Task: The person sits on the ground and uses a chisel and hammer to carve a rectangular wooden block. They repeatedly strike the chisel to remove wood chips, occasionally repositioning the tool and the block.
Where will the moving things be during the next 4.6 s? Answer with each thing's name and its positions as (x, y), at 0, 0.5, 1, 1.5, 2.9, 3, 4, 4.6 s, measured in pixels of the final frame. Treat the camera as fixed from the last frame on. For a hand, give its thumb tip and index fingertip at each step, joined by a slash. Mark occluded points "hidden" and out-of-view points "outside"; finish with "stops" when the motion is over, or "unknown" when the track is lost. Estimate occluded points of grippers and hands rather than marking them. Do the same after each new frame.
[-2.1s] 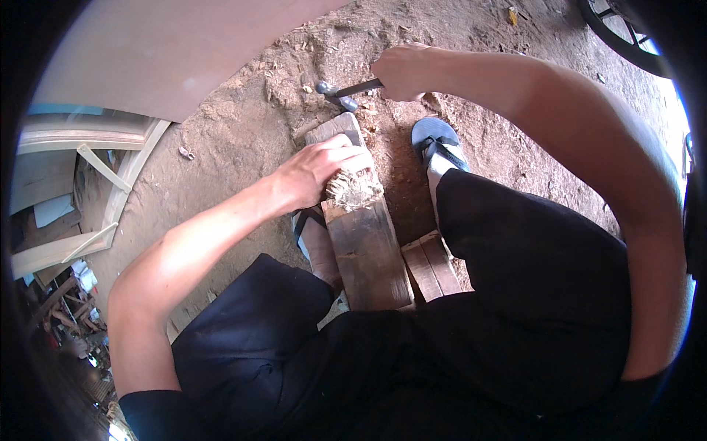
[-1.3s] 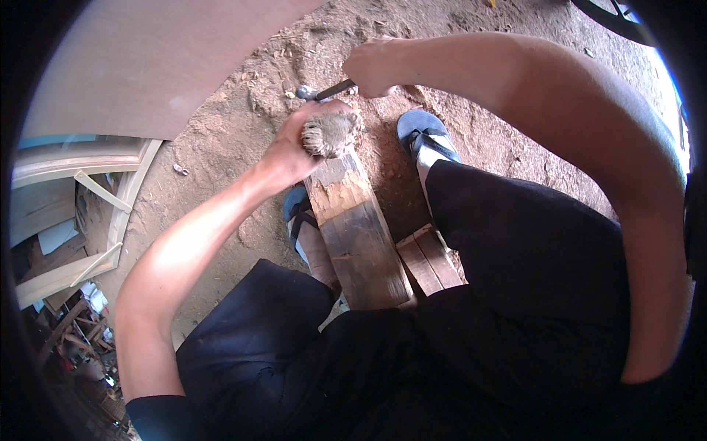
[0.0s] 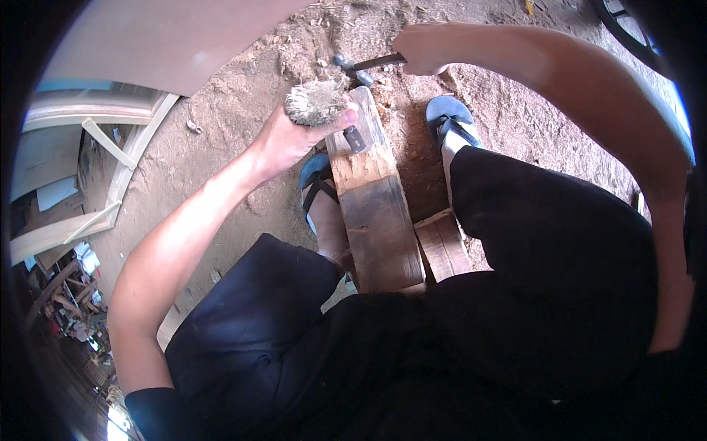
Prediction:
ball-peen hammer with black handle: (387, 60) (402, 72) (347, 54) (331, 36) hidden hidden outside (367, 10)
chisel with frayed wooden handle: (326, 112) (354, 129) (336, 89) (333, 96) hidden hidden hidden (379, 53)
left hand: (360, 117)/(349, 104) (384, 153)/(373, 122) (361, 109)/(341, 97) (354, 117)/(326, 120) (506, 280)/(511, 257) (498, 281)/(502, 258) (426, 315)/(425, 281) (410, 287)/(419, 238)
right hand: (412, 68)/(419, 63) (415, 85)/(426, 82) (308, 79)/(358, 85) (316, 82)/(340, 61) (350, 36)/(364, 17) (349, 36)/(362, 16) (379, 14)/outside (375, 28)/(396, 13)

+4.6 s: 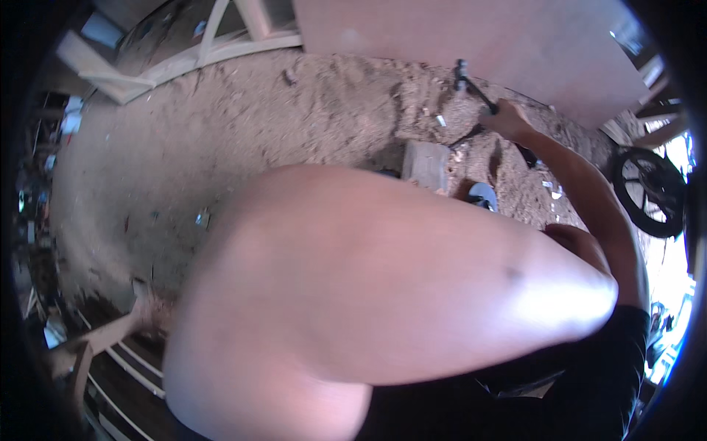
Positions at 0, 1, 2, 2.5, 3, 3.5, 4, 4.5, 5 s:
ball-peen hammer with black handle: (486, 101) (505, 116) (546, 143) (536, 128) (540, 123) (522, 138) (505, 152) (521, 157) (528, 152)
chisel with frayed wooden handle: (473, 132) (464, 139) (438, 143) stops
left hand: (471, 281)/(485, 251) (470, 157)/(469, 129) (447, 158)/(451, 135) (448, 158)/(452, 129) (452, 155)/(446, 136) (453, 158)/(441, 138) (454, 157)/(440, 139) (454, 158)/(441, 140) (452, 157)/(437, 133)
right hand: (485, 117)/(498, 115) (489, 124)/(506, 140) (571, 193)/(558, 133) (565, 191)/(549, 129) (556, 189)/(546, 125) (547, 196)/(537, 136) (542, 202)/(527, 145) (547, 204)/(535, 142) (552, 199)/(543, 134)

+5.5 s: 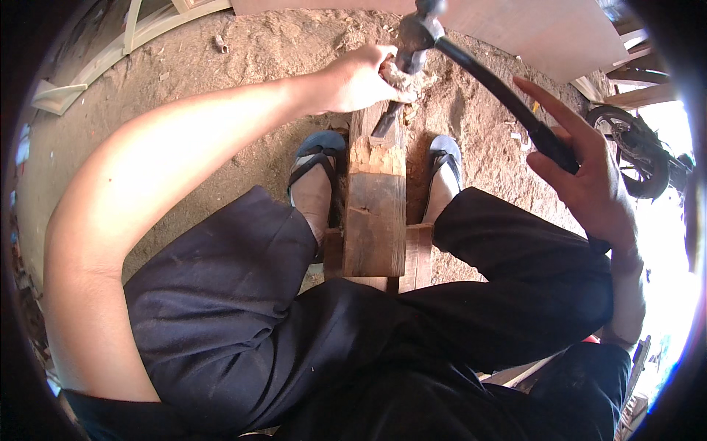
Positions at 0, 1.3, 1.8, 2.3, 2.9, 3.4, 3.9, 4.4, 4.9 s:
ball-peen hammer with black handle: (504, 95) (508, 73) (524, 67) (483, 106) (501, 92) (477, 98) (491, 84) (498, 63) (483, 60)
chisel with frayed wooden handle: (400, 90) (386, 92) (390, 95) (386, 98) (381, 93) (390, 93) (403, 99) (406, 101) (398, 98)
left hand: (414, 97)/(403, 71) (402, 102)/(395, 83) (402, 108)/(391, 90) (400, 111)/(384, 84) (397, 104)/(381, 79) (406, 105)/(386, 74) (415, 112)/(396, 85) (420, 116)/(409, 82) (412, 115)/(398, 88)
right hand: (542, 162)/(526, 79) (535, 150)/(522, 73) (539, 147)/(536, 72) (522, 174)/(500, 101) (510, 122)/(498, 69) (500, 106)/(504, 99) (513, 89)/(516, 73) (513, 67)/(521, 59) (501, 61)/(506, 51)

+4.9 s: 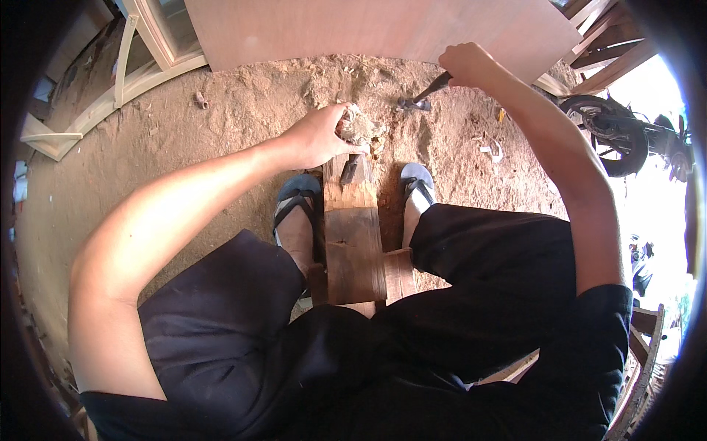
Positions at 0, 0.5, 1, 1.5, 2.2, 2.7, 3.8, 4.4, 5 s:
ball-peen hammer with black handle: (437, 84) (428, 87) (440, 90) (436, 92) (425, 92) (438, 91) (437, 83) stops
right hand: (454, 81)/(458, 71) (441, 85)/(444, 72) (457, 88)/(458, 73) (452, 86)/(454, 73) (439, 88)/(441, 79) (451, 89)/(454, 77) (450, 82)/(453, 68) stops

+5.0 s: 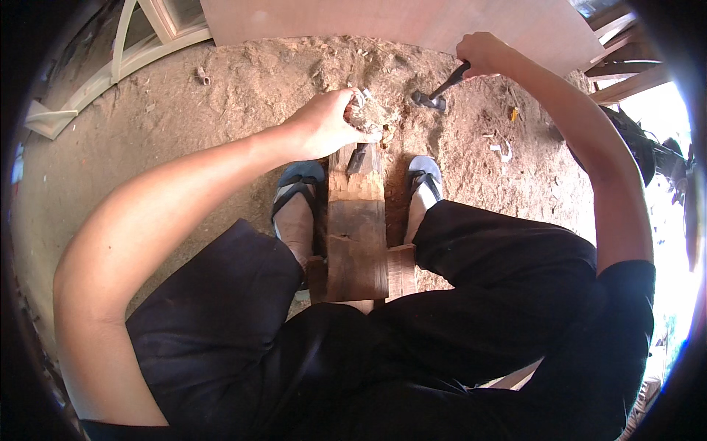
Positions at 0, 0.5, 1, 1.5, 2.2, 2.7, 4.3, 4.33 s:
ball-peen hammer with black handle: (455, 77) (461, 80) (455, 80) (457, 80) (459, 79) (462, 82) (560, 96) (576, 86)
chisel with frayed wooden handle: (365, 123) (362, 124) (365, 122) (362, 123) (363, 123) (363, 122) (366, 144) (364, 143)
left hand: (380, 138)/(357, 116) (378, 139)/(355, 119) (379, 140)/(355, 118) (378, 138)/(353, 118) (379, 140)/(354, 120) (379, 140)/(359, 118) (376, 162)/(366, 126) (373, 162)/(363, 127)
right hand: (468, 75)/(473, 63) (476, 77)/(480, 68) (473, 76)/(480, 68) (470, 75)/(474, 60) (472, 73)/(477, 63) (478, 79)/(483, 75) (576, 167)/(586, 162) (583, 169)/(591, 163)

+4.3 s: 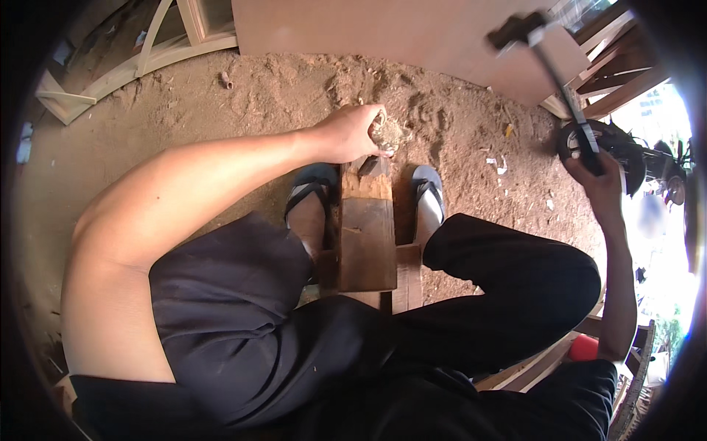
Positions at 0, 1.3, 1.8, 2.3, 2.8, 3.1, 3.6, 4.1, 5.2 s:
ball-peen hammer with black handle: (561, 90) hidden hidden (653, 260) (664, 261) (667, 243) (652, 241) (668, 234) (562, 138)
chisel with frayed wooden handle: (382, 139) (380, 129) (395, 133) (370, 147) (364, 138) (390, 159) (397, 180) (385, 173) (384, 169)
left hand: (390, 155)/(381, 126) (390, 142)/(379, 118) (401, 148)/(396, 124) (389, 156)/(368, 131) (387, 147)/(351, 122) (406, 167)/(391, 144) (408, 184)/(396, 166) (397, 173)/(383, 156) (405, 172)/(391, 159)

